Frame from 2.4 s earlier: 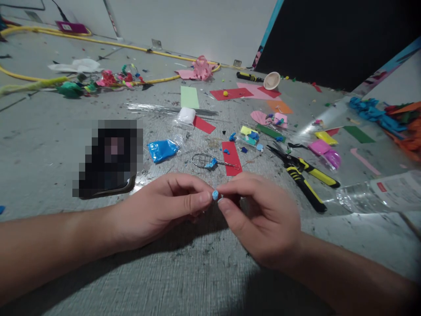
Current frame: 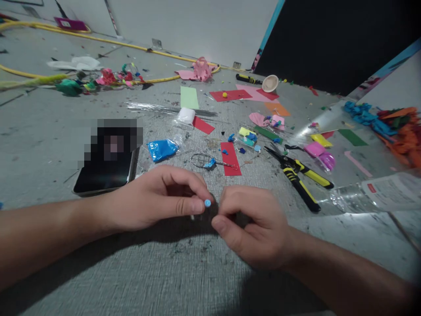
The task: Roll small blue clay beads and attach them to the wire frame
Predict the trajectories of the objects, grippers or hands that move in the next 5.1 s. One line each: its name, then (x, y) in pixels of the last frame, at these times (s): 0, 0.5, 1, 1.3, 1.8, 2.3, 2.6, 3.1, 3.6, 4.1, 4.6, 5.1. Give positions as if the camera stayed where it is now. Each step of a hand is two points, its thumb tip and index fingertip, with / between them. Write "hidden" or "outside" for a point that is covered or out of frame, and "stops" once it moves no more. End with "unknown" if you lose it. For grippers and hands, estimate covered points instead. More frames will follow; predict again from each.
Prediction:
small blue clay bead: (207, 203) (218, 199) (218, 199) (218, 199) (218, 199) (218, 199) (218, 199) (218, 199) (218, 199) (218, 199) (218, 199) hidden
left hand: (210, 209)/(212, 212) (194, 178)/(197, 177) (189, 177)/(190, 181) (209, 189)/(208, 201) (213, 194)/(206, 207) (201, 189)/(197, 194) (198, 189)/(198, 192) (198, 183)/(202, 188) (206, 191)/(202, 204) (197, 189)/(200, 193) (199, 187)/(196, 187) (219, 205)/(206, 213)
right hand: (213, 221)/(228, 235) (223, 197)/(231, 219) (220, 194)/(232, 215) (212, 197)/(207, 191) (214, 195)/(206, 200) (227, 173)/(225, 181) (216, 183)/(214, 186) (213, 191)/(206, 194) (218, 191)/(212, 196) (222, 181)/(215, 182) (221, 183)/(216, 193) (210, 207)/(198, 200)

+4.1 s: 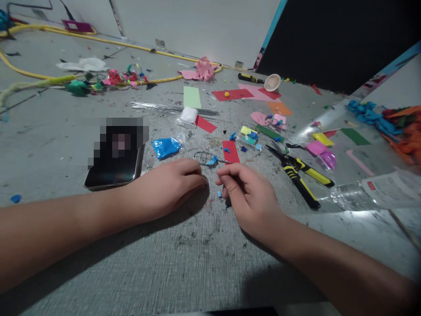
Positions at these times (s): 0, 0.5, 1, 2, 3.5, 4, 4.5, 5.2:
small blue clay bead: (220, 194) (220, 194) hidden hidden hidden (214, 174) (214, 181) (214, 190)
left hand: (199, 185)/(202, 189) (202, 183)/(198, 183) (220, 198)/(208, 206) (207, 199)/(202, 212) unknown
right hand: (224, 177)/(216, 178) (222, 178)/(217, 188) (212, 201)/(200, 194) (204, 202)/(206, 199) (226, 169)/(228, 167) (222, 197)/(224, 205) (220, 195)/(220, 197) (217, 193)/(224, 200)

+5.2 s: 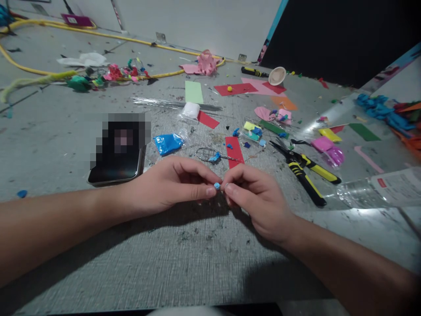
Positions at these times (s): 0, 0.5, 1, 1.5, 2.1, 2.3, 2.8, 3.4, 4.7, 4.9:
tiny pale blue clay piece: hidden hidden (227, 183) (230, 182) (227, 188) (226, 190) (230, 186) (232, 184) (232, 204) (234, 200)
left hand: (218, 197)/(222, 190) (221, 191)/(219, 184) (220, 198)/(213, 188) (219, 204)/(212, 192) (221, 204)/(205, 192) (220, 208)/(204, 193) (223, 205)/(208, 192) (222, 195)/(216, 189) (222, 193)/(223, 189) (220, 188)/(221, 185)
right hand: (220, 189)/(227, 196) (220, 182)/(225, 199) (219, 185)/(223, 203) (223, 184)/(223, 189) (220, 192)/(213, 191) (219, 195)/(211, 195) (224, 188)/(218, 194) (224, 188)/(223, 198) (221, 210)/(220, 201) (223, 203)/(222, 204)

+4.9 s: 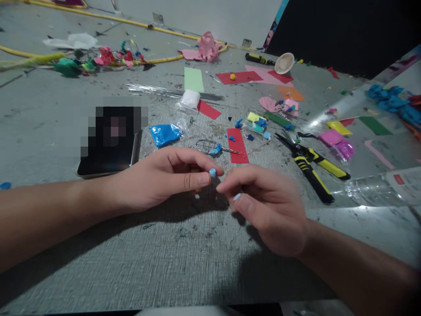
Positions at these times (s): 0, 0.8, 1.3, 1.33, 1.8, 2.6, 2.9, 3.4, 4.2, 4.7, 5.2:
small blue clay bead: (212, 173) (214, 180) (215, 181) (215, 181) (216, 180) (213, 186) (211, 189) (211, 190) (213, 190) (216, 189) (210, 176)
tiny pale blue clay piece: (237, 197) (226, 184) (224, 198) (223, 199) (218, 202) (219, 195) (218, 193) (217, 193) hidden hidden hidden
left hand: (221, 183)/(222, 179) (222, 190)/(229, 181) (222, 186)/(230, 193) (222, 185)/(230, 193) (222, 187)/(221, 185) (219, 198)/(213, 192) (219, 204)/(207, 192) (218, 208)/(207, 192) (217, 204)/(207, 193) (223, 202)/(220, 197) (214, 184)/(213, 183)
right hand: (223, 200)/(223, 201) (220, 190)/(221, 206) (220, 202)/(221, 214) (219, 203)/(220, 214) (215, 209)/(214, 213) (215, 200)/(217, 213) (209, 199)/(215, 216) (209, 200)/(217, 218) (209, 198)/(219, 215) (206, 204)/(228, 218) (221, 180)/(228, 190)

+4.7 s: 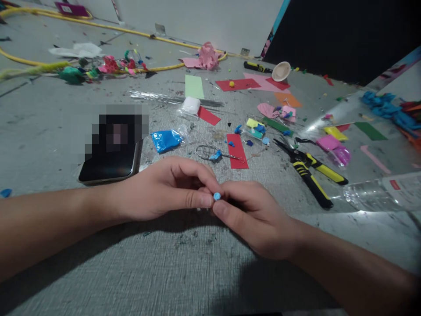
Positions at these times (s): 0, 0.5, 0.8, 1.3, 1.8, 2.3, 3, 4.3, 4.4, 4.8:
small blue clay bead: (217, 196) (211, 183) (206, 162) (206, 159) (204, 156) (205, 156) (206, 158) (206, 163) stops
left hand: (225, 209)/(221, 204) (215, 191)/(214, 190) (204, 163)/(209, 164) (203, 159)/(210, 160) (204, 160)/(208, 157) (204, 159)/(207, 158) (206, 162)/(208, 161) (209, 171)/(211, 165) (209, 170)/(210, 163) (207, 168)/(205, 170)
right hand: (208, 211)/(229, 225) (222, 186)/(228, 196) (227, 158)/(225, 155) (227, 157)/(226, 164) (226, 159)/(224, 164) (226, 158)/(225, 164) (226, 159)/(224, 163) (224, 162)/(223, 168) stops

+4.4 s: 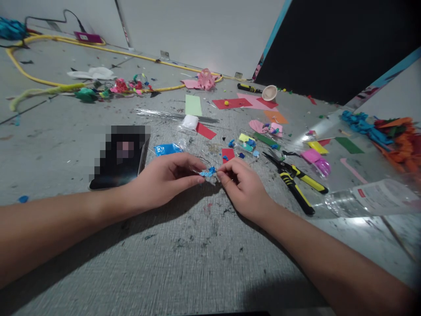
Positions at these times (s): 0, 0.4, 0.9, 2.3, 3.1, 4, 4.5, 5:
small blue clay bead: (203, 174) (202, 176) (202, 176) (203, 173) (208, 167) stops
left hand: (205, 179)/(206, 173) (204, 178)/(202, 179) (203, 180)/(202, 178) (202, 175)/(202, 176) (123, 158)/(124, 134) (125, 161)/(126, 134) (127, 159)/(124, 131) (119, 143)/(117, 134)

